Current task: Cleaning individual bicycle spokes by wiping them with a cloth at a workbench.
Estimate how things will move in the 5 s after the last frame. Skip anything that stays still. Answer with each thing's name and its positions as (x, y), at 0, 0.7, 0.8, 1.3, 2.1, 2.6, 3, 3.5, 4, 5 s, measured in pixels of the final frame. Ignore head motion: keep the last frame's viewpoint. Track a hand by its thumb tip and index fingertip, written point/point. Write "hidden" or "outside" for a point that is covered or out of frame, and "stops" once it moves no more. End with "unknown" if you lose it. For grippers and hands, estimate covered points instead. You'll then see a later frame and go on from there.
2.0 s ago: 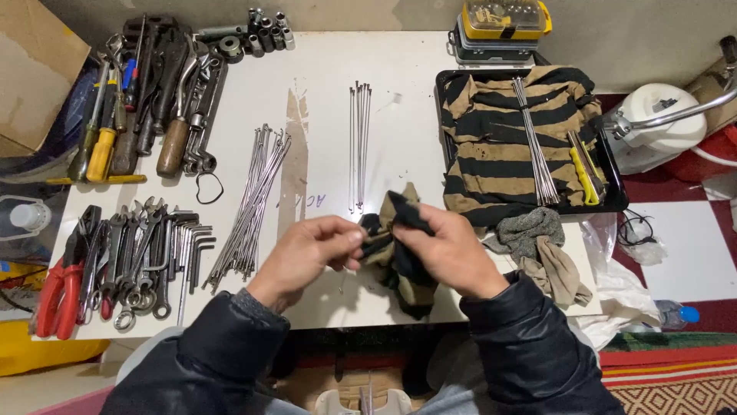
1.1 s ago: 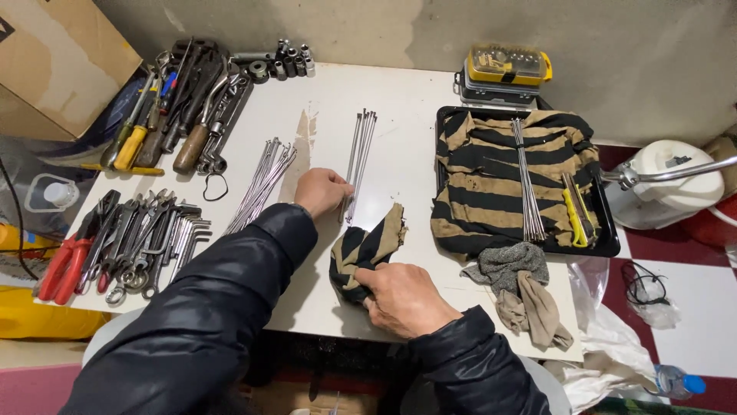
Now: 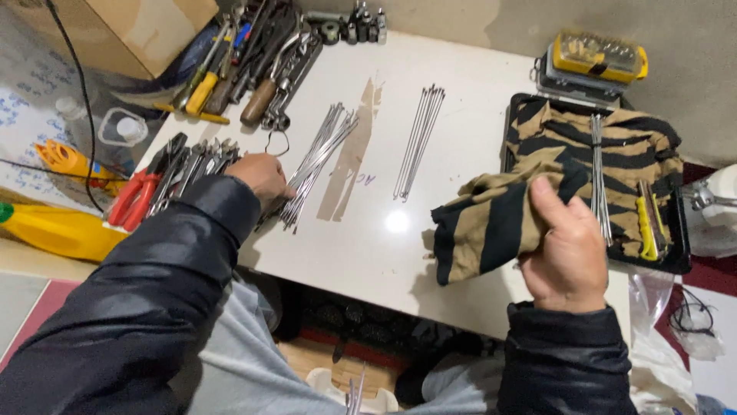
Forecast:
black and tan striped cloth: (497, 219) (490, 219) (495, 220) (479, 225) (439, 243) (453, 236) (442, 228) (463, 223) (473, 216) (491, 214)
silver bicycle spoke: hidden hidden hidden (290, 173) (458, 200) (477, 195) (463, 203) (463, 221) (458, 231) (458, 252)
left hand: (292, 196)/(277, 191) (283, 183)/(281, 182) (278, 180)/(279, 178) (300, 159)/(303, 173) (419, 227)/(429, 229) (421, 220)/(428, 226) (427, 230)/(435, 236) (429, 246)/(432, 254) (427, 260)/(430, 264) (429, 277)/(434, 286)
right hand: (543, 184)/(529, 182) (502, 211)/(507, 198) (514, 214)/(524, 201) (502, 215)/(504, 213) (455, 207)/(446, 211) (481, 212)/(470, 203) (461, 212)/(469, 207) (506, 187)/(494, 197) (515, 192)/(505, 198) (543, 191)/(540, 183)

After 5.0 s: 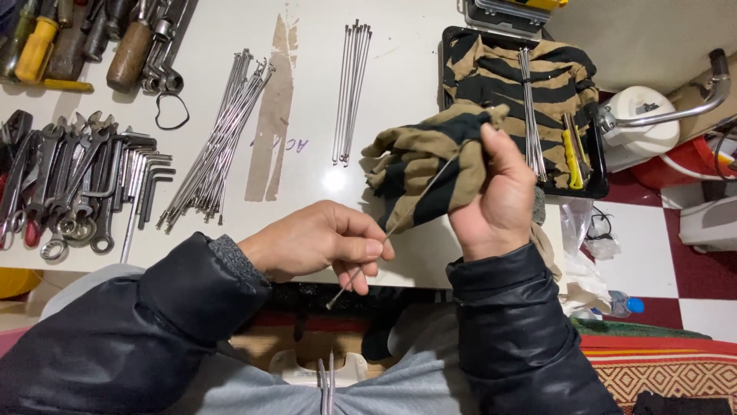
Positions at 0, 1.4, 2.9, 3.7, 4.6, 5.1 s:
black and tan striped cloth: (435, 165) (447, 169) (448, 177) (437, 176) (430, 171) (422, 174)
silver bicycle spoke: (405, 216) (408, 214) (407, 219) (406, 218) (394, 201) (389, 205)
left hand: (378, 250)/(384, 257) (384, 250)/(386, 252) (378, 252)/(384, 257) (379, 252)/(387, 251) (372, 219)/(380, 215) (372, 219)/(380, 217)
right hand: (490, 132)/(486, 123) (502, 134)/(504, 133) (500, 142)/(502, 146) (492, 138)/(487, 137) (469, 134)/(480, 127) (451, 146)/(456, 137)

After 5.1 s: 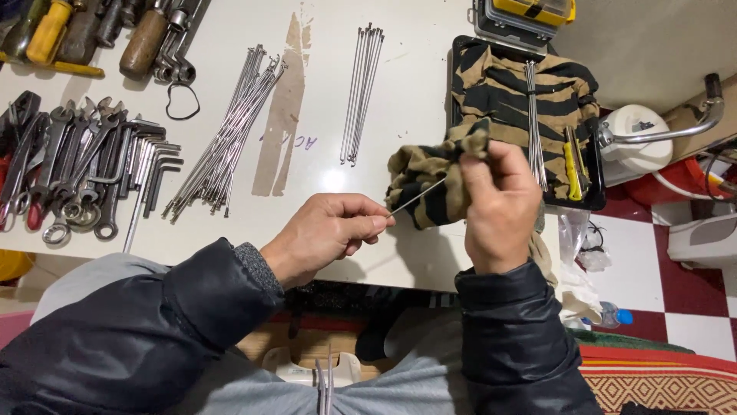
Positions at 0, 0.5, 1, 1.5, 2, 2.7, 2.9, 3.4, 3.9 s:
black and tan striped cloth: (435, 179) (441, 175) (444, 179) (443, 192) (420, 196) (420, 172) (417, 173) (415, 203) (411, 189)
silver bicycle spoke: (401, 207) (402, 208) (406, 200) (399, 208) (385, 216) stops
left hand: (383, 220)/(390, 219) (385, 220)/(394, 221) (383, 217)/(391, 218) (377, 221)/(387, 225) (368, 227)/(377, 232) stops
right hand: (466, 154)/(471, 145) (470, 156)/(473, 146) (477, 157)/(488, 142) (479, 167)/(475, 156) (456, 180)/(455, 174) (453, 157)/(447, 150) (456, 165)/(447, 148) (452, 167)/(443, 158) (446, 174)/(446, 178)

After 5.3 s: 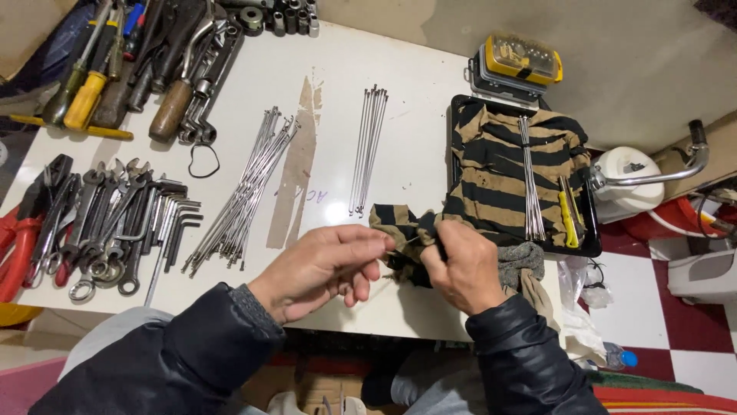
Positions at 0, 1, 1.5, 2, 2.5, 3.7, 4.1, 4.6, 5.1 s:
black and tan striped cloth: (409, 239) (451, 222) (424, 218) (453, 224) (447, 222) (426, 220) (431, 222) (419, 226) (452, 205)
silver bicycle spoke: (380, 251) (394, 211) (421, 228) (431, 228) (432, 233) (432, 201) (439, 215) (424, 205) (428, 229)
left hand: (377, 241)/(386, 244) (379, 231)/(382, 234) (399, 243)/(408, 242) (391, 253)/(399, 260) (386, 255)/(396, 257) (381, 246)/(386, 242) (383, 255)/(393, 256) (378, 254)/(377, 246) (380, 267)/(388, 269)
right hand: (433, 237)/(441, 251) (500, 197)/(498, 176) (473, 193)/(463, 181) (498, 194)/(482, 188) (507, 187)/(504, 199) (447, 188)/(444, 193) (477, 182)/(480, 204) (438, 194)/(437, 210) (511, 163)/(507, 178)

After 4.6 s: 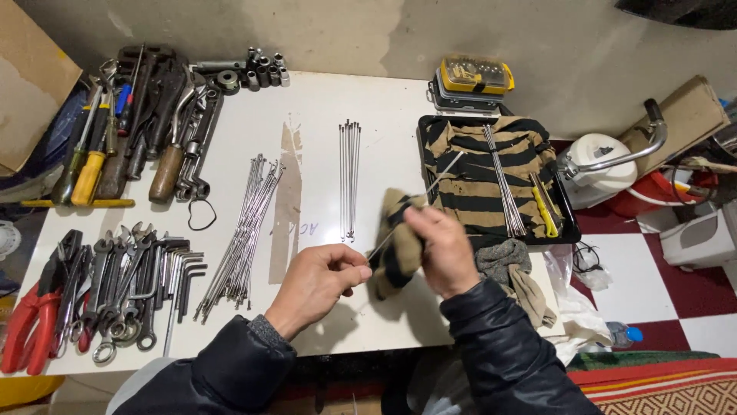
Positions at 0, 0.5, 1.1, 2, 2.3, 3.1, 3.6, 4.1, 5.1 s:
black and tan striped cloth: (398, 242) (425, 218) (374, 277) (385, 261) (439, 222) (434, 225) (383, 270) (425, 228) (389, 252)
silver bicycle spoke: (401, 221) (407, 243) (396, 224) (396, 226) (409, 246) (406, 246) (398, 223) (399, 241) (394, 231)
left hand: (366, 273)/(365, 267) (369, 285)/(378, 286) (362, 270)/(363, 263) (366, 276)/(367, 270) (371, 285)/(379, 287) (369, 289)/(368, 279) (369, 278)/(370, 273) (363, 284)/(363, 279) (363, 280)/(360, 276)
right hand: (411, 210)/(412, 224) (469, 172)/(468, 186) (380, 238)/(384, 245) (399, 221)/(406, 235) (476, 179)/(478, 194) (478, 178)/(477, 190) (388, 231)/(403, 246) (448, 183)/(448, 203) (393, 223)/(403, 236)

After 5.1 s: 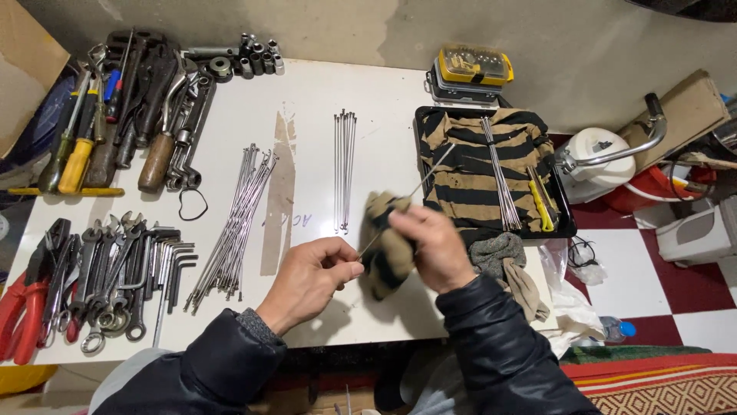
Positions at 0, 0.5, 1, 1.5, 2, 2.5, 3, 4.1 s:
black and tan striped cloth: (387, 242) (432, 216) (377, 259) (433, 218) (375, 261) (428, 218) (381, 257) (417, 223)
silver bicycle spoke: (391, 221) (405, 241) (392, 221) (404, 236) (385, 221) (404, 243) (388, 226) (401, 253)
left hand: (360, 270)/(357, 267) (366, 283)/(371, 281) (358, 273)/(356, 266) (363, 283)/(366, 280) (359, 270)/(365, 274) (366, 289)/(367, 279) (358, 269)/(368, 268) (365, 293)/(373, 298)
right hand: (391, 213)/(401, 226) (476, 173)/(477, 187) (384, 232)/(395, 244) (463, 176)/(458, 178) (376, 236)/(382, 246) (472, 177)/(476, 194) (391, 223)/(401, 236) (461, 183)/(463, 192)

